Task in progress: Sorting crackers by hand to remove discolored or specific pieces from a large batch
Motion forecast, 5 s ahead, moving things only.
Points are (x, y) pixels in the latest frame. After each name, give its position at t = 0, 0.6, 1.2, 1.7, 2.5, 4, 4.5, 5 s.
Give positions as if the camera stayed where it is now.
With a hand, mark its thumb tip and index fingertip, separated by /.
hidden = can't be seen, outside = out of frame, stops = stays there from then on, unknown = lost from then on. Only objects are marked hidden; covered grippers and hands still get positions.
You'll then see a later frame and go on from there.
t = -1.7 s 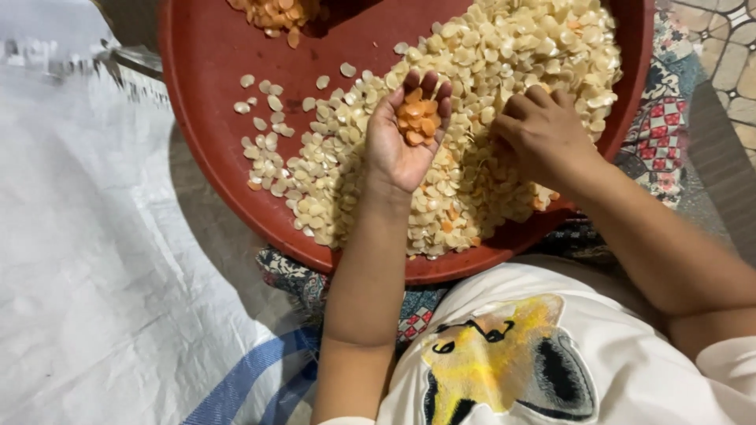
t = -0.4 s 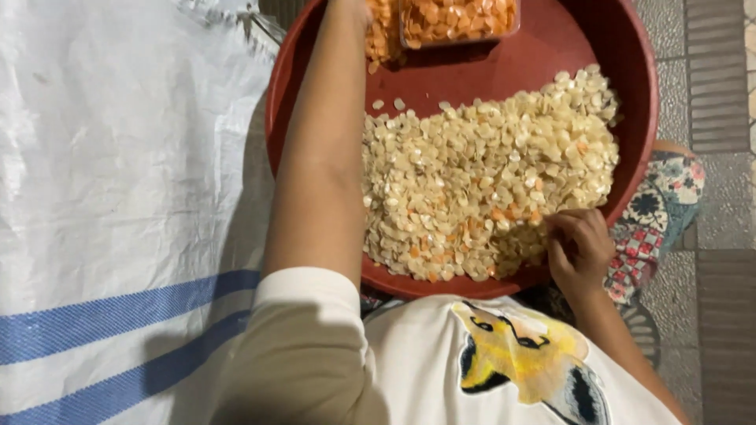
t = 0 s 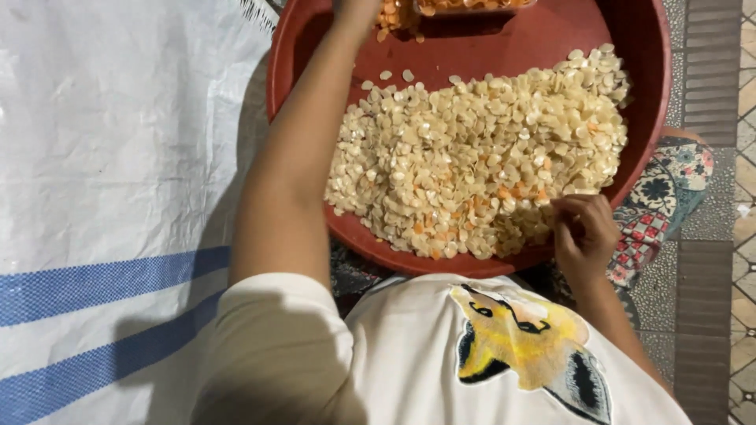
pile of pale crackers: (478, 159) (459, 181) (444, 197) (431, 212) (417, 214) (363, 255) stops
left hand: (389, 1)/outside (352, 92)/(341, 65) (390, 200)/(388, 182) (362, 160)/(368, 144) (394, 222)/(394, 191) (349, 165)/(349, 165) (339, 179)/(347, 171) (362, 182)/(363, 172)
right hand: (560, 210)/(553, 206) (444, 126)/(441, 98) (455, 223)/(446, 194) (471, 214)/(460, 193) (522, 207)/(509, 187) (460, 160)/(460, 139) (456, 154)/(455, 154) (442, 169)/(435, 166)

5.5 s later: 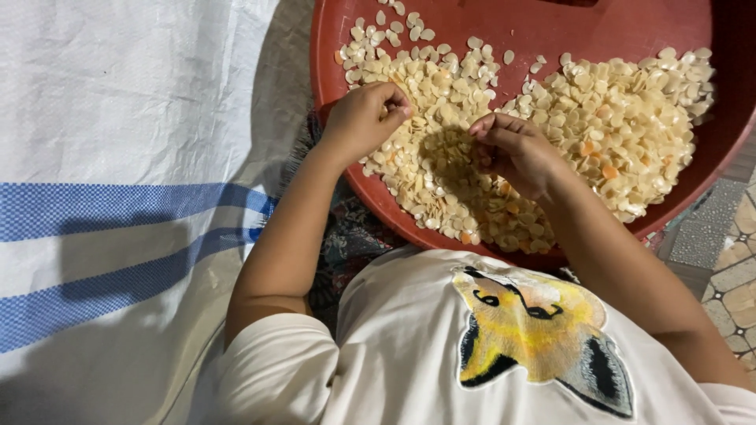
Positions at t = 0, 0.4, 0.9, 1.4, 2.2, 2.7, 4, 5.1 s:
left hand: (405, 114)/(406, 110) (431, 133)/(439, 119) (413, 94)/(420, 82) (389, 75)/(389, 74) (399, 107)/(399, 101) (400, 111)/(398, 110) (399, 77)/(403, 71) (385, 87)/(388, 76)
right hand: (480, 134)/(473, 131) (470, 126)/(453, 129) (489, 124)/(470, 139) (484, 133)/(473, 145) (483, 110)/(459, 125) (475, 116)/(456, 127) (474, 101)/(455, 111) (426, 132)/(414, 106)

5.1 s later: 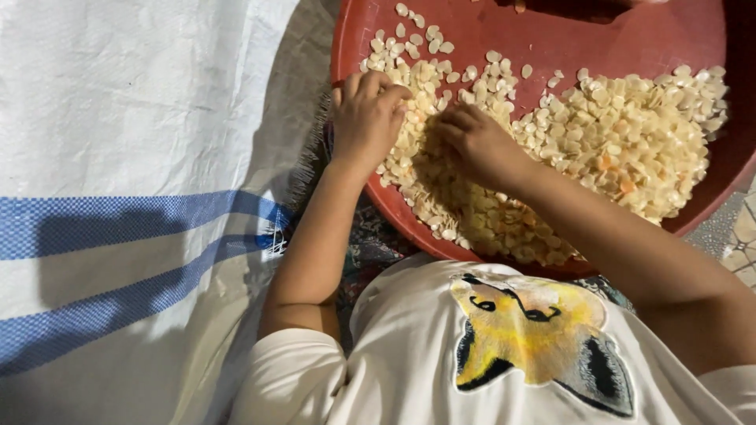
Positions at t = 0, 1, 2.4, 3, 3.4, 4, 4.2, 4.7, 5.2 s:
left hand: (402, 106)/(405, 96) (428, 135)/(437, 123) (389, 115)/(390, 114) (451, 130)/(454, 121) (419, 134)/(422, 118) (389, 158)/(400, 150) (398, 169)/(404, 157) (402, 160)/(401, 154) (473, 154)/(476, 146)
right hand: (441, 151)/(430, 126) (447, 137)/(442, 121) (469, 152)/(472, 143) (482, 138)/(484, 141) (473, 152)/(472, 139) (475, 147)/(477, 134) (471, 149)/(476, 134) (470, 154)/(475, 142) (489, 136)/(482, 128)

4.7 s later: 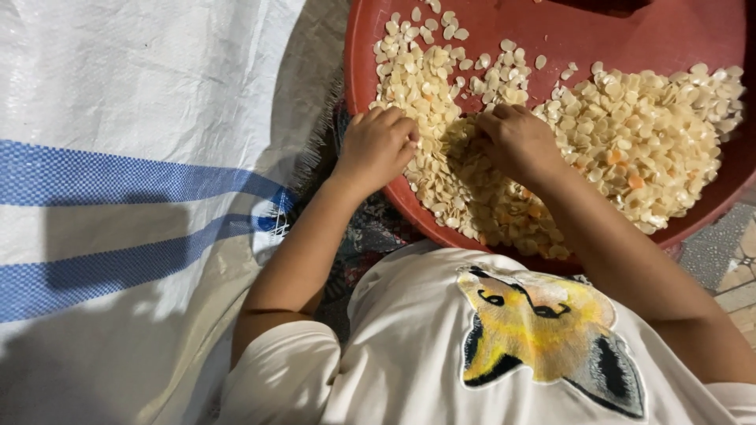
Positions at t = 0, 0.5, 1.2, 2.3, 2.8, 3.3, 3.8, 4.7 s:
small bunch of orange crackers: hidden (498, 132) hidden hidden (715, 215) (710, 207) (625, 129) (510, 24)
left hand: (410, 146)/(410, 140) (484, 140)/(487, 132) (560, 174)/(571, 167) (604, 182)/(613, 176) (593, 186)/(613, 174) (599, 191)/(599, 188) (636, 195)/(634, 193) outside
right hand: (480, 143)/(485, 130) (500, 124)/(493, 115) (625, 176)/(630, 159) (627, 211)/(631, 201) (725, 214)/(745, 205) (743, 190)/(721, 183) (669, 193)/(656, 183) (674, 195)/(687, 189)

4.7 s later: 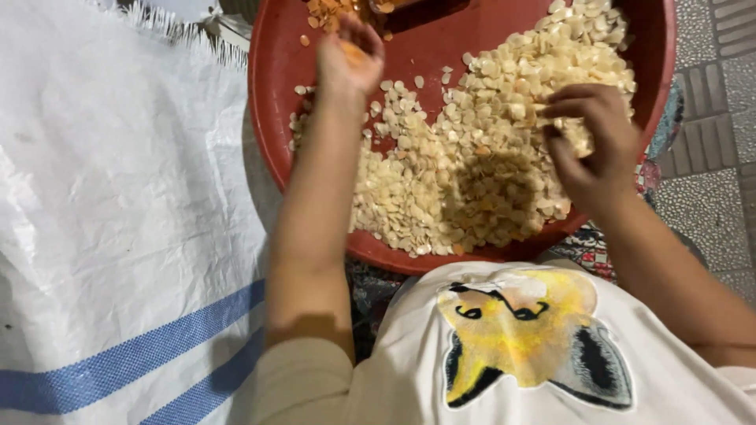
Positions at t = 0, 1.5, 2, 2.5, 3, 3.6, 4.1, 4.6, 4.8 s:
pile of pale crackers: (478, 148) (436, 146) (425, 144) stops
few orange crackers: hidden hidden hidden hidden hidden (483, 123) (474, 138) (465, 152) (440, 159)
left hand: (335, 32)/(346, 17) (397, 162)/(402, 153) (404, 168)/(403, 162) (387, 168)/(391, 161) (404, 162)/(405, 153) (382, 144)/(385, 128) (392, 155)/(386, 148) (386, 151)/(383, 147) (414, 160)/(418, 149)
right hand: (544, 124)/(546, 116) (462, 215)/(465, 203) (486, 162)/(482, 156) (495, 146)/(484, 139) (467, 147)/(470, 138) (485, 122)/(480, 114) (467, 163)/(469, 152) (468, 141)/(460, 135) (450, 122)/(428, 141)

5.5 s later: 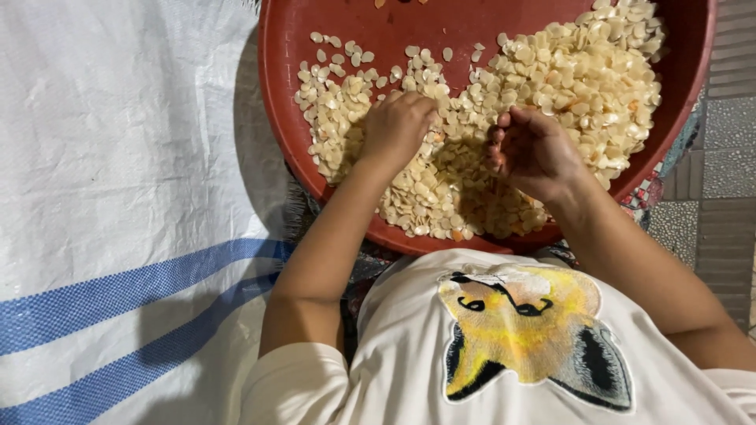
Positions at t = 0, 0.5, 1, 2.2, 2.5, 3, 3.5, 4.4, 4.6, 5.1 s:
single orange cracker: hidden hidden hidden hidden hidden hidden hidden (506, 120) (493, 126) (494, 137)
left hand: (428, 119)/(433, 107) (403, 157)/(405, 148) (402, 142)/(402, 136) (399, 157)/(397, 155) (409, 134)/(414, 126) (396, 121)/(404, 112) (365, 149)/(376, 138) (419, 138)/(422, 132) (449, 126)/(465, 137) (477, 144)/(475, 157)
right hand: (519, 109)/(504, 120) (450, 140)/(449, 138) (443, 122)/(439, 122) (594, 72)/(593, 73) (595, 108)/(592, 83) (643, 81)/(640, 75) (540, 110)/(531, 97) (524, 124)/(518, 121) (513, 132)/(507, 124) (511, 139)/(507, 126)

